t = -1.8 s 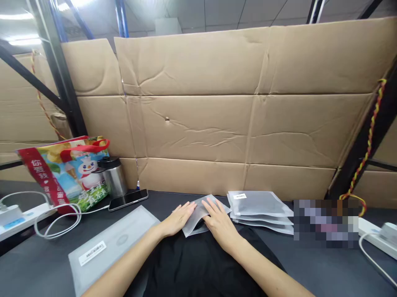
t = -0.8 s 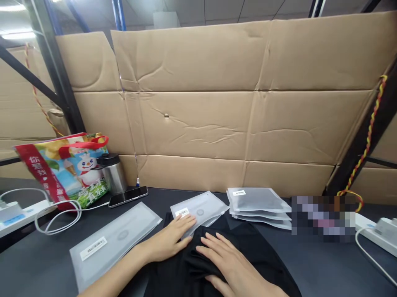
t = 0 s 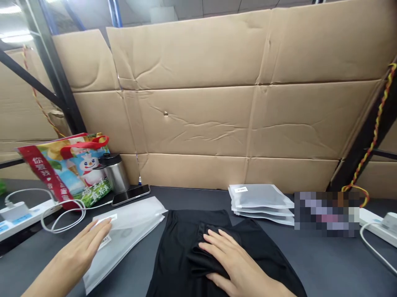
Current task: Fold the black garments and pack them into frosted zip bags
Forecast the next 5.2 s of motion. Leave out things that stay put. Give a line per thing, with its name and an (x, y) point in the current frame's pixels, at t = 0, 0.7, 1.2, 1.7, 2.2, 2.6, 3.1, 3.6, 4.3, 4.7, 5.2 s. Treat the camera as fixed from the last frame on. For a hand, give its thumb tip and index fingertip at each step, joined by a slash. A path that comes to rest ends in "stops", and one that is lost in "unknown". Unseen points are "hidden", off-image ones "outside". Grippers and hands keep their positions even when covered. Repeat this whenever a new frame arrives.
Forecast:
frosted zip bag: (124, 227) (104, 235) stops
frosted zip bag: (257, 196) (257, 196) (257, 196) (257, 196) (257, 196) (257, 196) (257, 196) (257, 196) (257, 196) (255, 195) (207, 196)
black garment: (208, 251) (187, 240) (201, 229) (200, 231) (210, 229) (216, 231) (215, 232) (215, 246) (216, 267) (203, 255) (203, 255)
left hand: (92, 245)/(114, 226) (173, 248)/(175, 218) (184, 267)/(195, 243) (159, 230)/(181, 220) (175, 240)/(183, 222) (176, 210)/(179, 202) (170, 204)/(169, 207) unknown
right hand: (212, 277)/(200, 246) (195, 220)/(195, 200) (223, 209)/(218, 192) (222, 223)/(218, 207) (247, 217)/(242, 216) (254, 209)/(254, 204) (252, 211)/(255, 210) unknown

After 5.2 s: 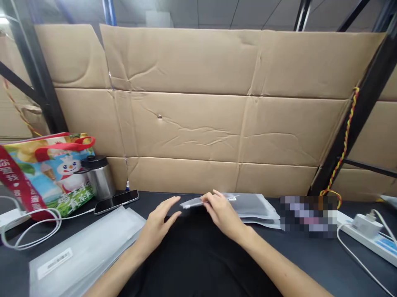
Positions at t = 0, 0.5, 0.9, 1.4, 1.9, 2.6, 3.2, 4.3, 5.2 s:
frosted zip bag: (202, 202) (196, 206) (194, 205) (195, 206) (197, 210) (195, 212) (197, 214) (94, 245) (92, 239)
black garment: hidden hidden hidden hidden hidden (193, 223) (199, 260) (197, 259) (162, 242)
left hand: (179, 212)/(182, 201) (175, 218)/(181, 217) (171, 216)/(175, 219) (172, 218)/(174, 224) (193, 228)/(191, 227) (187, 206)/(191, 202) (188, 220)/(190, 208) (37, 292)/(67, 264) outside/(155, 268)
right hand: (210, 201)/(205, 203) (185, 217)/(179, 218) (218, 206)/(213, 208) (223, 204)/(221, 207) (214, 221)/(209, 222) (200, 214)/(199, 216) outside/(192, 253) (202, 283)/(191, 252) (173, 208)/(171, 204)

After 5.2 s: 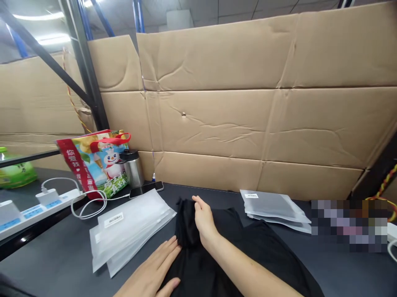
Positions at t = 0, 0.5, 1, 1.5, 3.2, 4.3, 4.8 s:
frosted zip bag: (268, 204) (268, 204) (268, 204) (268, 204) (268, 204) (270, 202) (216, 196)
black garment: (189, 227) (194, 229) (208, 221) (209, 224) (232, 270) (224, 250) (224, 250)
left hand: (175, 279)/(186, 247) (176, 267)/(186, 239) (182, 238)/(187, 239) (180, 233)/(187, 234) (184, 270)/(199, 257) (214, 280)/(223, 247) (205, 196)/(208, 195)
right hand: (198, 199)/(194, 195) (191, 238)/(188, 215) (234, 208)/(230, 199) (229, 214)/(223, 211) (286, 260)/(274, 260) (274, 213)/(264, 207) (224, 195)/(219, 196)

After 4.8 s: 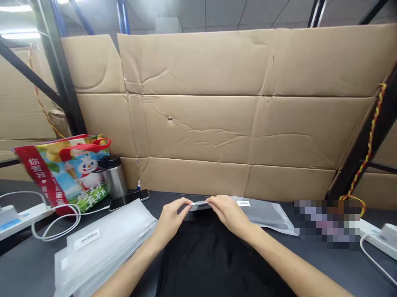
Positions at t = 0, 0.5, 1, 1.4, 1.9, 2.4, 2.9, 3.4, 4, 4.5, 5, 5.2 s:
frosted zip bag: (202, 205) (203, 205) (203, 208) (206, 211) (207, 207) (206, 213) (208, 214) (202, 206) (110, 236) (109, 231) stops
black garment: hidden hidden hidden hidden (207, 217) (204, 225) (218, 252) (217, 250) (218, 253) (192, 241) (184, 237) (184, 236)
left hand: (191, 205)/(194, 203) (185, 211)/(189, 213) (183, 220)/(186, 226) (201, 228)/(202, 229) (201, 211)/(204, 212) (195, 216)/(201, 209) (201, 226)/(203, 212) (175, 215)/(191, 206) (83, 272)/(101, 257) (168, 280)/(173, 243) (172, 264)/(173, 232) (171, 263)/(172, 232)
right hand: (211, 203)/(206, 204) (208, 209)/(206, 213) (233, 210)/(229, 214) (225, 226)/(219, 226) (221, 218)/(213, 214) (214, 223)/(209, 220) (230, 272)/(218, 238) (238, 268)/(216, 238) (227, 273)/(215, 239) (194, 226)/(185, 213) (176, 240)/(187, 206) (182, 252)/(178, 218)

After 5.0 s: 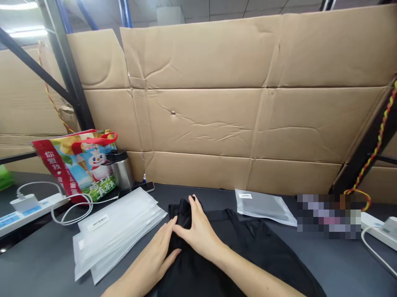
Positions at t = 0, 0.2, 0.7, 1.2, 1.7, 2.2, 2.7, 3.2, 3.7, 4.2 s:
frosted zip bag: (264, 205) (264, 205) (264, 205) (264, 205) (264, 205) (264, 205) (264, 205) (264, 205) (269, 203) (230, 193)
black garment: (188, 224) (190, 225) (212, 226) (221, 226) (229, 231) (244, 233) (240, 259) (229, 252) (220, 245) (220, 245)
left hand: (177, 248)/(177, 219) (175, 247)/(176, 220) (172, 244)/(185, 229) (176, 252)/(185, 230) (180, 207)/(181, 203) (169, 220)/(172, 219) (175, 269)/(190, 251) (191, 275)/(201, 243) (197, 224)/(204, 212) (192, 210)/(195, 194)
right hand: (180, 227)/(190, 197) (186, 238)/(182, 208) (243, 214)/(239, 196) (257, 213)/(253, 213) (259, 207)/(259, 208) (288, 223)/(282, 222) (281, 244)/(269, 237) (246, 261)/(242, 232) (258, 215)/(254, 214) (222, 194)/(219, 198)

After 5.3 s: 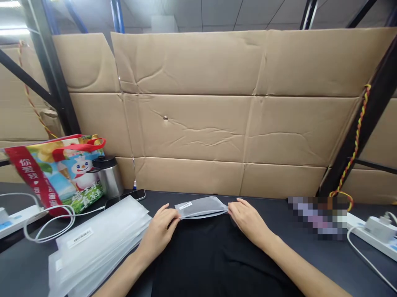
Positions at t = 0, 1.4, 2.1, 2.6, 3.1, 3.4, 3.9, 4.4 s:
frosted zip bag: (202, 207) (206, 212) (205, 211) (123, 215) (105, 228) stops
black garment: hidden (200, 227) (217, 249) (218, 251) (218, 251) (195, 244) (181, 235) (192, 231)
left hand: (179, 218)/(181, 221) (189, 212)/(194, 207) (183, 236)/(196, 225) (88, 236)/(107, 219) unknown
right hand: (229, 211)/(226, 212) (207, 220)/(203, 217) (230, 272)/(211, 241) (231, 271)/(211, 241) (225, 280)/(209, 237) (207, 239)/(197, 222) (189, 240)/(185, 216) (213, 226)/(210, 222)

